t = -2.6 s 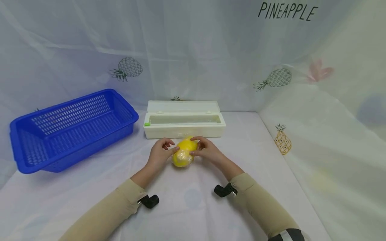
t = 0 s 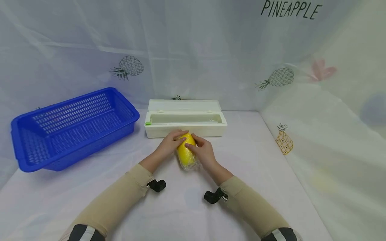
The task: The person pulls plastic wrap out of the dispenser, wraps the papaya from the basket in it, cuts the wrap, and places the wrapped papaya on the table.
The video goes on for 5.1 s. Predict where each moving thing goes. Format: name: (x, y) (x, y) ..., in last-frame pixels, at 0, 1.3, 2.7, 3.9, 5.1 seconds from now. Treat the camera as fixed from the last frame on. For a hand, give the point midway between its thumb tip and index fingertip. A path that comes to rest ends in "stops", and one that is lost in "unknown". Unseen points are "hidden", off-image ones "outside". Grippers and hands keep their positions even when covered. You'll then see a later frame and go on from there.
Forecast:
right hand: (189, 140) (196, 174) (191, 179) (204, 173) (196, 176)

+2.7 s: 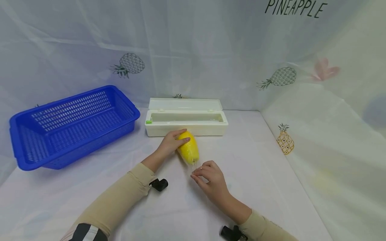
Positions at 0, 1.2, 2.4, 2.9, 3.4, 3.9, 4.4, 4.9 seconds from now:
left hand: (188, 134) (189, 135) (189, 135) (188, 135) (188, 135) (189, 148) (196, 169) (194, 163)
right hand: (193, 179) (205, 172) (197, 175) (198, 175) (198, 170) (200, 161) (201, 159) (203, 157)

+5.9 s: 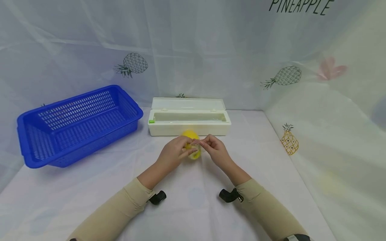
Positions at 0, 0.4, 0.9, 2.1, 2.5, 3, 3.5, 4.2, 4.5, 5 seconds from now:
yellow papaya in plastic wrap: (192, 145) (191, 146) (191, 145) (191, 148) (189, 149) (189, 148) (189, 148) (185, 150) (181, 149) (179, 149)
left hand: (195, 148) (189, 142) (188, 139) (186, 145) (187, 143) (189, 157) (186, 154) (181, 153) (174, 143) (173, 146)
right hand: (201, 145) (197, 148) (198, 142) (195, 139) (193, 143) (192, 144) (192, 144) (188, 143) (185, 140) (186, 138)

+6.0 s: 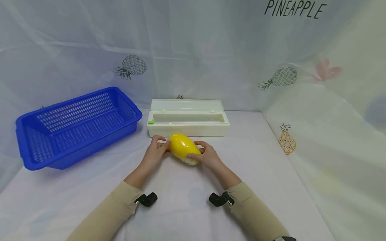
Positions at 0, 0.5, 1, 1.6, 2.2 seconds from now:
yellow papaya in plastic wrap: (184, 149) (185, 144) (185, 139) (186, 137) hidden
left hand: (168, 140) (170, 141) (170, 140) (171, 133) unknown
right hand: (190, 149) (192, 146) (195, 142) (199, 138) unknown

